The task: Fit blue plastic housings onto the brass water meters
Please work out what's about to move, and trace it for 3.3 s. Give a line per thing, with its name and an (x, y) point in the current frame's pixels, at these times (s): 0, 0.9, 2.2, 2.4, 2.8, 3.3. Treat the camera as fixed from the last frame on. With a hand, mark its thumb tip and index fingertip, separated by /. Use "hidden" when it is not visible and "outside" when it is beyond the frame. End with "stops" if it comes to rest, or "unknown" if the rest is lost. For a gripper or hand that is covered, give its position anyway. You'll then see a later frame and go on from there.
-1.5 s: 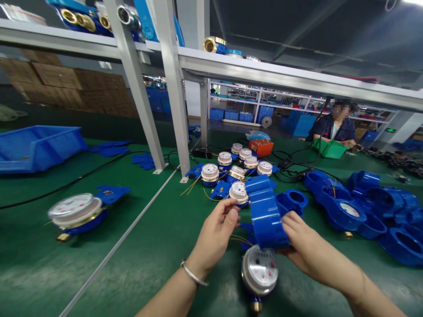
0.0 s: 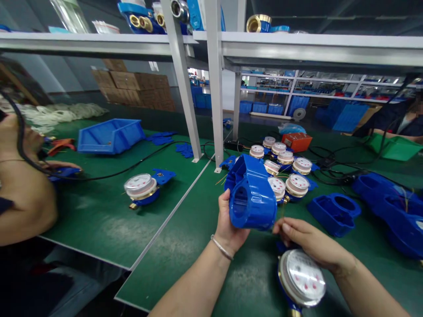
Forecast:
blue plastic meter housing: (251, 194) (276, 207) (305, 245) (304, 246) (315, 240) (302, 251)
left hand: (230, 189)/(249, 188) (256, 199)/(274, 204) (298, 237)/(279, 201) (303, 233)/(303, 219) (305, 213)/(306, 217) (287, 207)/(285, 209)
right hand: (283, 225)/(275, 235) (281, 229)/(270, 215) (319, 230)/(318, 209) (319, 233)/(320, 211) (329, 226)/(324, 208) (319, 236)/(316, 221)

